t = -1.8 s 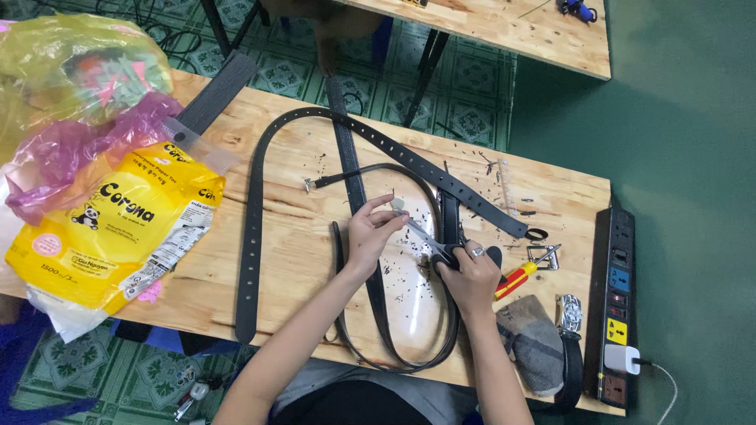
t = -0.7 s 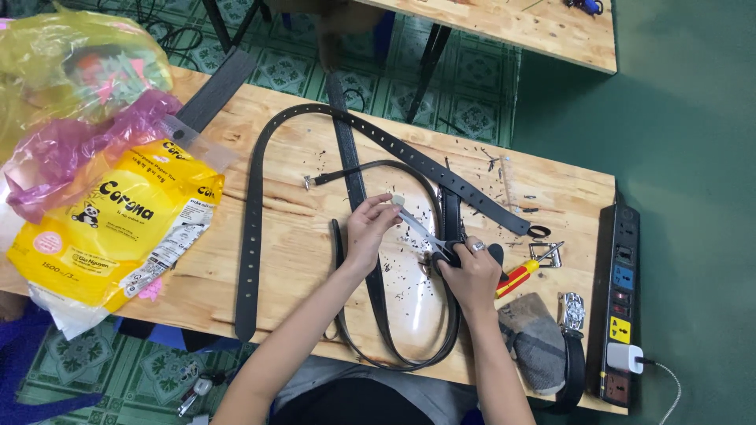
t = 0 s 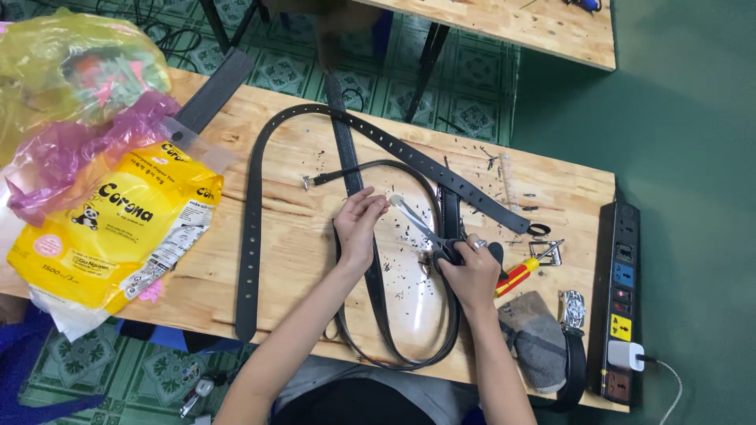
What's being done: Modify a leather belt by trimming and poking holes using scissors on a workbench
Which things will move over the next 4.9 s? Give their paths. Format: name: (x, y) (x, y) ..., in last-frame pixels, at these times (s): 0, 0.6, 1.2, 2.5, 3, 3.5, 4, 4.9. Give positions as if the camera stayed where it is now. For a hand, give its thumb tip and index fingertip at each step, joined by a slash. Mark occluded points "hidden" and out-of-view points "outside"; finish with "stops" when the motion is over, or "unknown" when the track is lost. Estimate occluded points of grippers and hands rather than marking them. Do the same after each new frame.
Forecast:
left hand: (383, 203)/(372, 189) (396, 207)/(380, 186) (398, 208)/(379, 184) (398, 208)/(381, 187) (398, 206)/(380, 196) (396, 205)/(389, 194) (394, 204)/(389, 187) (398, 208)/(386, 185)

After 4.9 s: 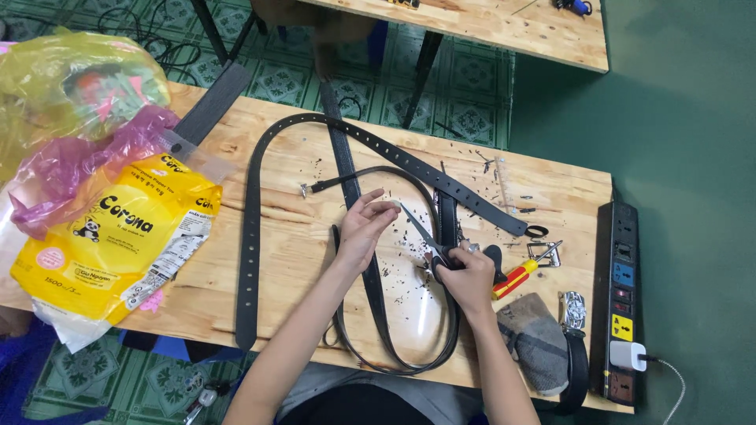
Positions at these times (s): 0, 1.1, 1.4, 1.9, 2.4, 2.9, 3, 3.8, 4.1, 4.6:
left hand: (394, 213)/(383, 190) (401, 217)/(393, 207) stops

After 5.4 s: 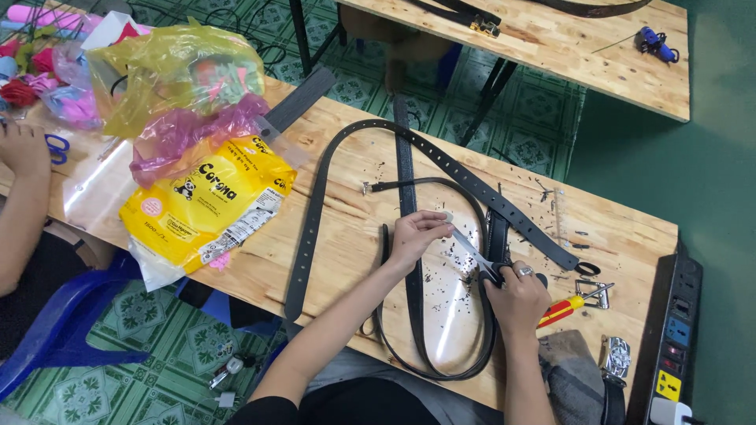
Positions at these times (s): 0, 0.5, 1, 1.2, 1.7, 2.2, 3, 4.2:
left hand: (455, 229)/(447, 216) (457, 230)/(447, 216) (456, 228)/(446, 215) (455, 227)/(446, 215) (454, 226)/(446, 215) (455, 227)/(445, 214) (456, 224)/(446, 212) (435, 209)/(447, 209)

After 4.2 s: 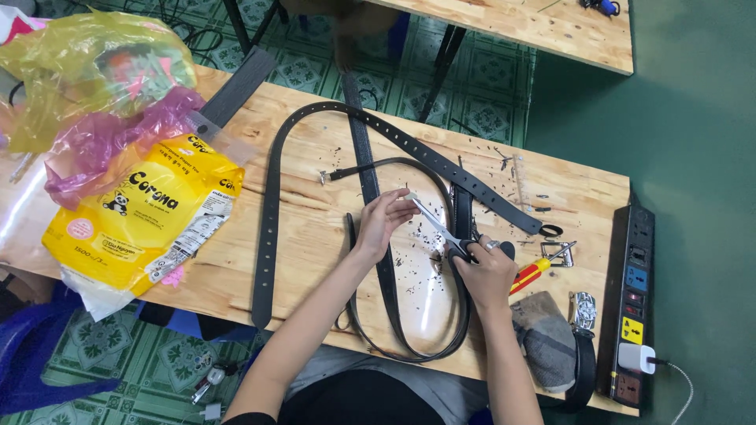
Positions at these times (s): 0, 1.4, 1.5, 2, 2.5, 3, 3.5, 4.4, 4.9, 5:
left hand: (396, 193)/(409, 190) (396, 191)/(395, 184) (399, 192)/(401, 186) (407, 198)/(404, 185) (404, 201)/(399, 191) (404, 200)/(402, 189) stops

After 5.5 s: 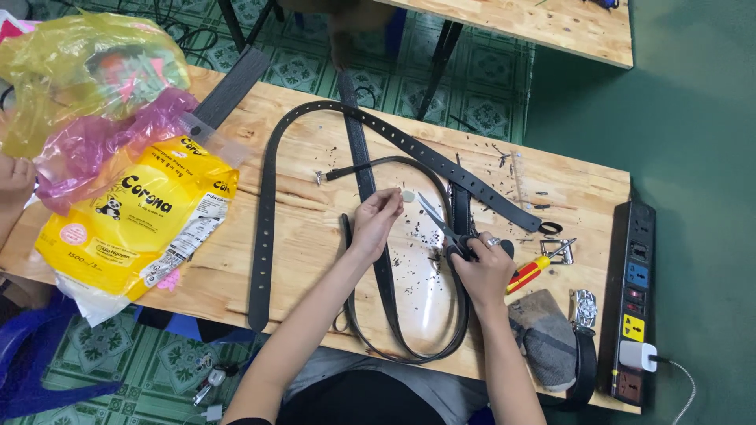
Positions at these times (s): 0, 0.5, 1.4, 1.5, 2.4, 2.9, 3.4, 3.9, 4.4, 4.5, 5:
black-handled scissors: (452, 236) (461, 234) (474, 221) (473, 224) (459, 233) stops
tiny black leather scrap: (402, 194) (421, 211) (416, 221) (419, 215) (414, 200) stops
left hand: (398, 194)/(400, 190) (420, 217)/(425, 206) (414, 228)/(414, 227) (416, 220)/(415, 218) (415, 205)/(404, 189) (419, 211)/(411, 195) (417, 208)/(405, 194) (415, 207)/(404, 191) (415, 208)/(405, 184) (415, 207)/(404, 183) (417, 208)/(402, 191)
right hand: (461, 252)/(467, 250) (465, 249)/(473, 247) (483, 236)/(492, 232) (480, 237)/(489, 236) (471, 246)/(481, 241) (472, 245)/(482, 245) stops

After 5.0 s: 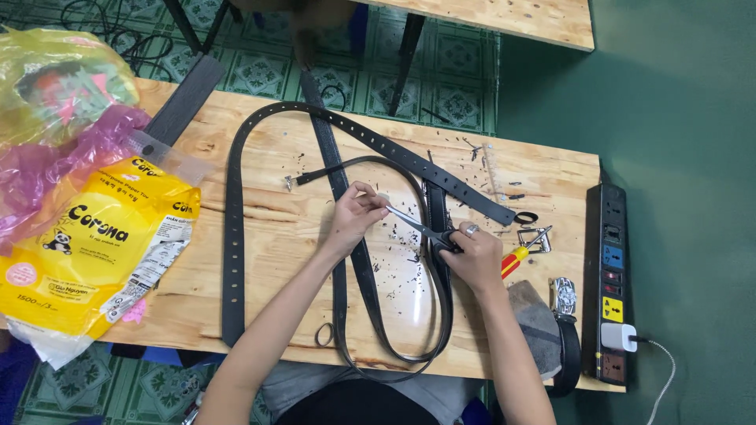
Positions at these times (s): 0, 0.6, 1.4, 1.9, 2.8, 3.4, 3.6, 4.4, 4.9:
left hand: (390, 212)/(373, 195) (389, 212)/(366, 203) stops

